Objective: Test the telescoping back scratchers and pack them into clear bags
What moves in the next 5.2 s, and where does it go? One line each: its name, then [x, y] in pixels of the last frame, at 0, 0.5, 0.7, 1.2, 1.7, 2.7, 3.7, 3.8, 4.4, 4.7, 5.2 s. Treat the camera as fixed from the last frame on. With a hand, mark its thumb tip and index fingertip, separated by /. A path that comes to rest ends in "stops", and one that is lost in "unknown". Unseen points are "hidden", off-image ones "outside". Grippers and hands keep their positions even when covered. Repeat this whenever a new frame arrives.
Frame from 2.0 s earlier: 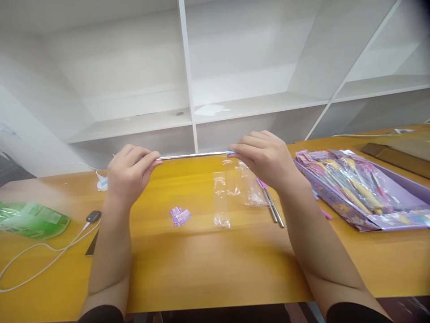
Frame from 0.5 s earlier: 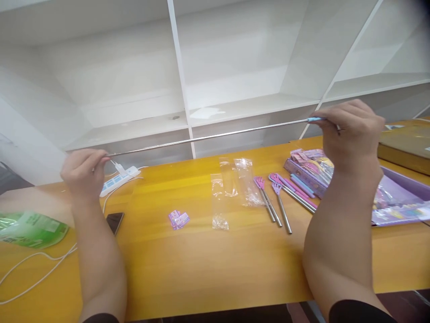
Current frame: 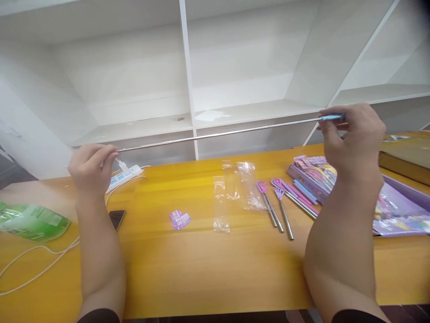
blue telescoping back scratcher: [218, 135] [221, 136] [219, 137] [226, 140] [227, 142] [197, 165] [195, 176] [196, 176] [194, 160] [191, 158] [197, 146]
left hand: [118, 151]/[116, 150] [122, 153]/[122, 152] [119, 154]/[120, 155] [146, 158]/[149, 159] [154, 159]/[157, 161] [178, 169]/[182, 172] [191, 177]/[192, 177] [192, 177]/[192, 177] [172, 164]/[173, 165] [162, 161]/[165, 162] [144, 155]/[147, 153]
right hand: [325, 124]/[317, 117] [331, 129]/[316, 122] [333, 130]/[317, 125] [313, 129]/[297, 127] [305, 130]/[290, 130] [231, 162]/[224, 166] [212, 175]/[214, 181] [209, 175]/[212, 181] [232, 153]/[221, 158] [242, 148]/[227, 154] [262, 135]/[252, 142]

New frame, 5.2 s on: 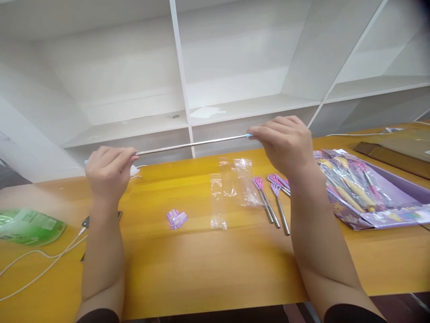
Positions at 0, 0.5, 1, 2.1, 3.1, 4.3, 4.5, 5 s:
blue telescoping back scratcher: [190, 144] [195, 138] [210, 133] [227, 130] [224, 137] [198, 161] [190, 165] [189, 175]
left hand: [136, 156]/[139, 154] [119, 153]/[122, 151] [109, 151]/[107, 150] [114, 153]/[115, 155] [142, 161]/[144, 160] [171, 171]/[176, 171] [174, 172]/[179, 173] [189, 176]/[187, 178]
right hand: [256, 131]/[246, 139] [277, 122]/[272, 129] [315, 116]/[307, 116] [340, 118]/[333, 106] [300, 123]/[298, 116] [237, 148]/[231, 147] [222, 157]/[216, 158] [205, 170]/[208, 176]

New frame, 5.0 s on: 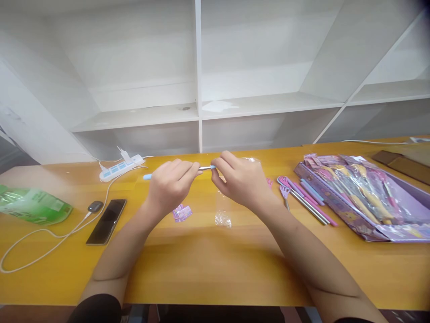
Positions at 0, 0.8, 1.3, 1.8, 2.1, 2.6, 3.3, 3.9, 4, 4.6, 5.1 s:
blue telescoping back scratcher: [200, 169] [200, 169] [200, 168] [203, 150] [203, 148] [218, 131] [229, 132] [242, 128] [249, 127] [243, 131] [226, 136]
left hand: [201, 170]/[199, 171] [200, 171]/[200, 171] [196, 170]/[199, 170] [170, 156]/[173, 157] [168, 154]/[170, 153] [141, 140]/[145, 139] [124, 143]/[123, 140] [132, 139]/[131, 141] [134, 140]/[134, 141] [120, 146]/[121, 143] [140, 150]/[147, 150]
right hand: [218, 165]/[220, 171] [212, 169]/[220, 173] [226, 166]/[223, 174] [262, 142]/[248, 145] [263, 138]/[250, 142] [317, 124]/[299, 125] [350, 124]/[339, 126] [372, 128]/[360, 120] [378, 128]/[368, 120] [377, 126]/[376, 119] [319, 128]/[313, 128]

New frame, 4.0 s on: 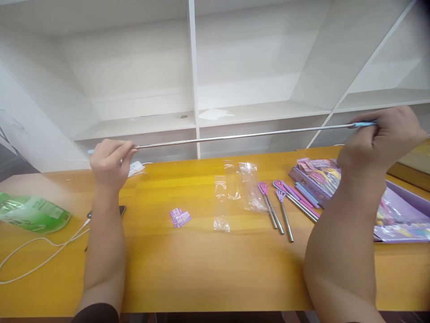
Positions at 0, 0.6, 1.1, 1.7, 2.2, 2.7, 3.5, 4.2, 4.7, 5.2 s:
blue telescoping back scratcher: [242, 135] [236, 139] [220, 144] [203, 155] [194, 164] [190, 176] [224, 164] [238, 169] [245, 167] [236, 186]
clear plastic bag: [221, 205] [221, 205] [221, 205] [221, 205] [221, 205] [221, 205] [221, 205] [216, 218] [214, 193] [201, 173]
left hand: [135, 148]/[134, 149] [121, 154]/[123, 152] [141, 157]/[147, 157] [162, 163]/[169, 162] [172, 168]/[179, 169] [191, 176]/[196, 179] [213, 187]/[211, 191] [211, 223]/[213, 208] [203, 204]/[202, 210] [207, 193]/[224, 201]
right hand: [358, 135]/[349, 128] [357, 133]/[355, 128] [305, 136]/[300, 136] [260, 148]/[253, 148] [241, 158]/[233, 160] [219, 174]/[215, 181] [228, 156]/[223, 159] [223, 155]/[222, 167] [229, 152]/[227, 163] [205, 184]/[213, 191]

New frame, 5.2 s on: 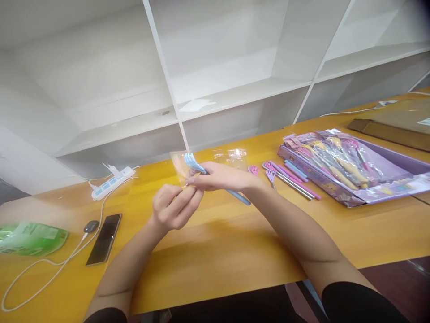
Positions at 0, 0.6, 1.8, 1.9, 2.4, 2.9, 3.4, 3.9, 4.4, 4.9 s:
blue telescoping back scratcher: [216, 179] [214, 173] [212, 177] [212, 176] [217, 173] [225, 160] [215, 162] [214, 165] [213, 165] [198, 161]
clear plastic bag: [183, 170] [193, 174] [164, 182] [164, 182] [148, 174] [150, 169] [149, 171] [149, 169] [151, 168] [135, 168]
left hand: [191, 190]/[207, 195] [204, 207]/[206, 207] [182, 197]/[175, 164] [184, 196]/[176, 165] [173, 182]/[164, 155] [167, 174]/[154, 152] [165, 173]/[155, 152] [167, 174]/[158, 153] [171, 170]/[172, 155] [161, 162]/[158, 153]
right hand: [186, 182]/[196, 187] [190, 169]/[197, 177] [181, 181]/[205, 182] [181, 180]/[206, 180] [194, 165]/[206, 166] [209, 151]/[212, 145] [200, 159]/[201, 168] [199, 164]/[200, 172] [202, 165]/[193, 172] [203, 164]/[205, 163]

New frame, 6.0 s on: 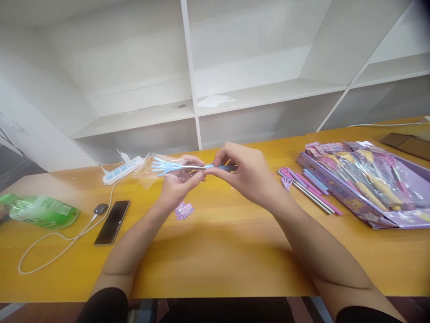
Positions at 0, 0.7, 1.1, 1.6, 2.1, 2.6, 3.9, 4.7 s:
blue telescoping back scratcher: [196, 167] [187, 162] [181, 160] [178, 158] [158, 152] [156, 147] [177, 152] [172, 146]
clear plastic bag: [165, 169] [163, 157] [156, 150] [173, 157] [145, 144] [149, 142] [175, 150] [162, 136]
left hand: [205, 173]/[201, 166] [199, 165]/[195, 155] [202, 168]/[198, 157] [218, 189]/[210, 185] [195, 164]/[200, 180] [185, 158]/[194, 171] [199, 171]/[202, 157] [206, 186]/[208, 159]
right hand: [203, 172]/[220, 169] [210, 175]/[216, 174] [210, 178]/[196, 174] [216, 171]/[209, 181] [209, 173]/[205, 184] [206, 182]/[197, 184] [209, 192]/[207, 188] [203, 178]/[209, 181]

